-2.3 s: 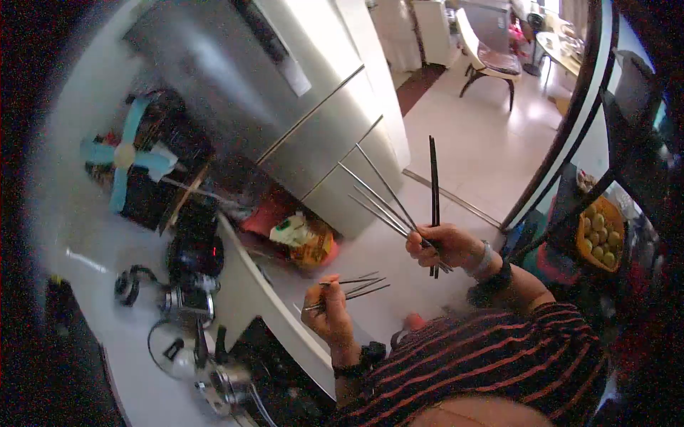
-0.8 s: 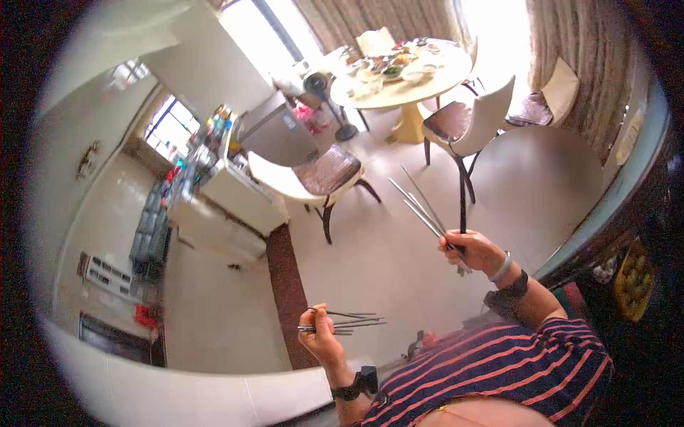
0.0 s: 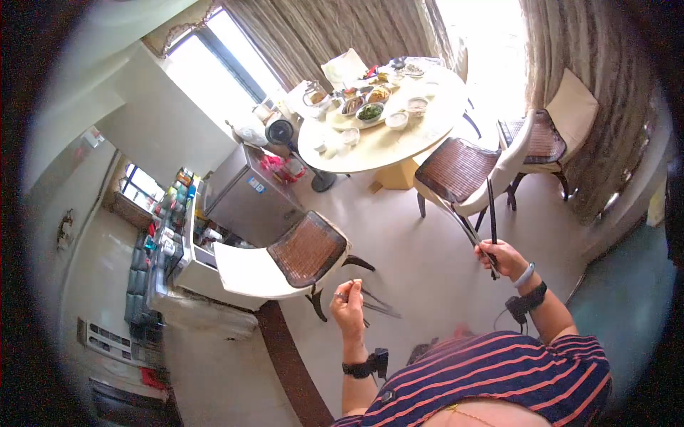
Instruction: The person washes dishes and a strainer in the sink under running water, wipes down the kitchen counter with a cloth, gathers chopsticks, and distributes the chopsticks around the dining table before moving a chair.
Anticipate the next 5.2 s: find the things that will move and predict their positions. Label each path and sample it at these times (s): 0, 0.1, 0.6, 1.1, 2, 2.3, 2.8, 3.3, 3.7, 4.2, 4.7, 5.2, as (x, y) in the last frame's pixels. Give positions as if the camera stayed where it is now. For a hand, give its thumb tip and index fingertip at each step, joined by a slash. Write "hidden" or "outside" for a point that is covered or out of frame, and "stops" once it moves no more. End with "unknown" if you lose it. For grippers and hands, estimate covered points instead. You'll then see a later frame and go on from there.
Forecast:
pair of black chopsticks: (493, 226) (480, 202) (442, 131) (427, 94) (430, 125) (433, 127) (437, 124) (442, 122) (449, 119) (461, 117) (459, 115) (450, 112)
metal chopsticks: (369, 302) (369, 259) (350, 164) (361, 136) (358, 131) (362, 124) (382, 128) (379, 126) (391, 88) (425, 118) (428, 108) (415, 91)
metal chopsticks: (466, 227) (456, 206) (422, 136) (410, 102) (419, 129) (421, 131) (426, 128) (431, 126) (437, 120) (450, 119) (451, 115) (454, 109)
left hand: (356, 283)/(358, 282) (359, 249)/(362, 249) (353, 161)/(353, 163) (368, 139)/(367, 143) (370, 138)/(369, 140) (373, 139)/(371, 140) (392, 135)/(394, 134) (386, 134)/(386, 134) (402, 104)/(407, 107) (430, 127)/(430, 132) (428, 122)/(429, 124) (429, 119)/(431, 122)
right hand: (482, 241)/(479, 250) (471, 217)/(468, 225) (434, 142)/(431, 149) (420, 105)/(420, 111) (426, 130)/(426, 134) (429, 134)/(429, 138) (433, 131)/(433, 135) (437, 129)/(436, 134) (444, 125)/(443, 129) (455, 123)/(454, 128) (455, 120)/(455, 125) (458, 115)/(459, 117)

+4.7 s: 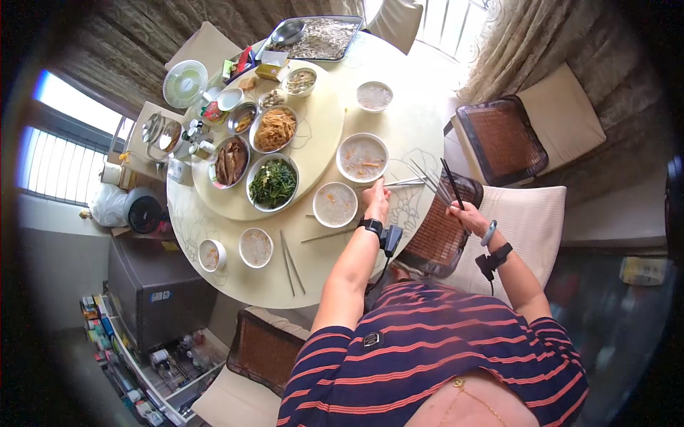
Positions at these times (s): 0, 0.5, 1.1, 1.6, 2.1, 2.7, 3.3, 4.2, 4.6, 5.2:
pair of black chopsticks: (455, 192) (423, 158) (412, 153) (446, 165) (452, 183) (369, 196) (190, 271) (231, 258) stops
metal chopsticks: (398, 185) (387, 182) (387, 182) (377, 177) (392, 181) stops
metal chopsticks: (438, 189) (429, 154) (418, 145) (446, 158) (437, 182) (343, 201) (305, 234) (348, 200) (363, 177) (396, 169)
white bowl of porridge: (255, 248) (255, 248) (255, 248) (255, 248) (255, 248) (255, 248) (255, 248) (255, 248) (259, 242) (275, 262)
left hand: (381, 176)/(381, 178) (400, 203)/(399, 201) (383, 236)/(382, 226) (380, 205)/(377, 201) (385, 226)/(383, 219) (382, 213)/(380, 214) (200, 273)/(205, 270) (231, 268)/(226, 261) (274, 245)/(246, 224) (292, 263)/(262, 241)
right hand: (450, 205)/(449, 214) (440, 169)/(440, 170) (437, 156)/(436, 155) (462, 174)/(465, 172) (455, 199)/(459, 199) (375, 224)/(380, 228) (330, 241)/(333, 246) (369, 219)/(367, 229) (387, 195)/(385, 204) (416, 183)/(413, 192)

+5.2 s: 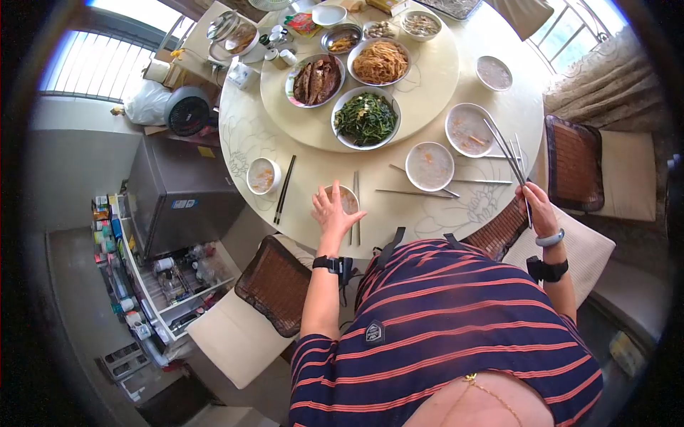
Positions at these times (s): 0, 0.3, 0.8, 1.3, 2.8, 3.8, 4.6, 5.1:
metal chopsticks: (512, 162) (519, 163) (530, 166) (533, 166) (495, 161) (366, 197) (379, 190) (444, 172)
pair of metal chopsticks: (420, 189) (420, 189) (417, 197) (420, 209) (422, 224) stops
left hand: (363, 213)/(337, 179) (409, 213)/(413, 193) (426, 209)/(430, 205) (425, 214)/(428, 208) (490, 174)/(498, 181) (380, 193)/(387, 204) (391, 185)/(396, 197) (446, 172)/(452, 172)
right hand: (525, 185)/(518, 191) (529, 184)/(523, 191) (539, 188)/(534, 195) (539, 188)/(534, 196) (507, 189)/(492, 185) (513, 109)/(510, 101) (502, 177)/(504, 174) (478, 201)/(467, 190)

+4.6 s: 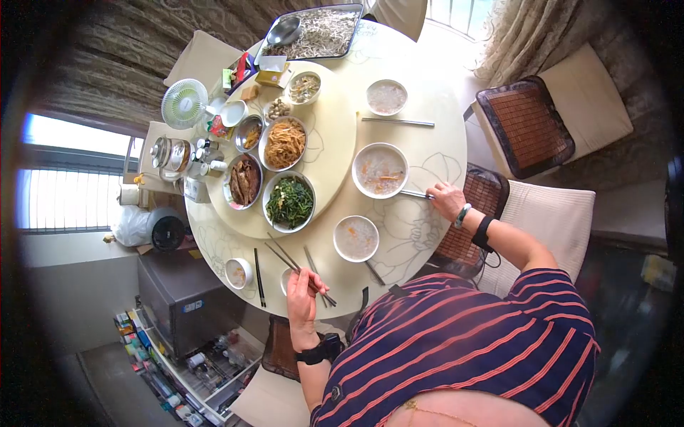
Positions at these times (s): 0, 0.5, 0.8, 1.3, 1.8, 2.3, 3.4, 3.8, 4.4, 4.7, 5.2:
metal chopsticks: (299, 272) (327, 249) (361, 224) (412, 73) (373, 76) (371, 85) (371, 85) hidden hidden hidden hidden
cream chair with brown seat mat: (278, 371) (278, 371) (278, 371) (278, 371) (278, 371) (278, 371) (278, 371) (278, 371) (287, 388) (283, 394) (278, 396)
left hand: (303, 268)/(312, 274) (335, 245)/(340, 242) (364, 246)/(362, 229) (319, 285)/(318, 278) (326, 308)/(327, 304) (333, 316)/(335, 312) (375, 422)/(372, 420) (368, 426)/(363, 424) outside outside outside
right hand: (433, 197)/(433, 193) (383, 253)/(372, 244) (392, 235)/(390, 242) (435, 83)/(432, 80) (406, 79)/(394, 72) (427, 82)/(417, 66) (355, 392)/(343, 394) (329, 408)/(325, 409) (308, 412)/(304, 413) (305, 417)/(302, 414) (306, 406)/(305, 404)

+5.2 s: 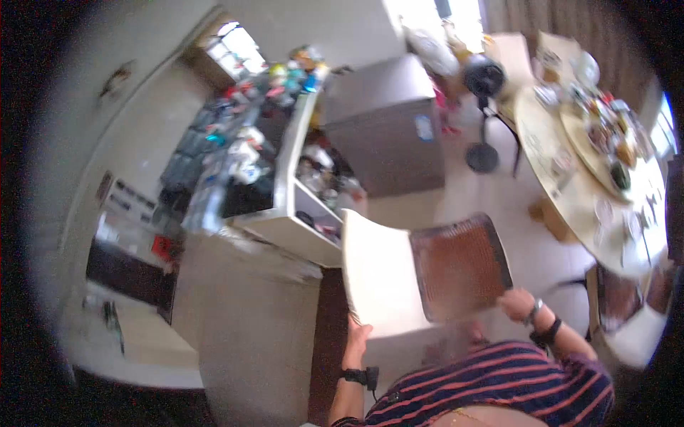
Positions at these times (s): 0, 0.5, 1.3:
cream chair with brown seat mat: (427, 274) (459, 237) (481, 212)
left hand: (371, 325)/(360, 306) (413, 280)/(401, 257) (423, 310)/(418, 296)
right hand: (507, 306)/(505, 304) (523, 307)/(522, 305) (510, 304)/(504, 297)

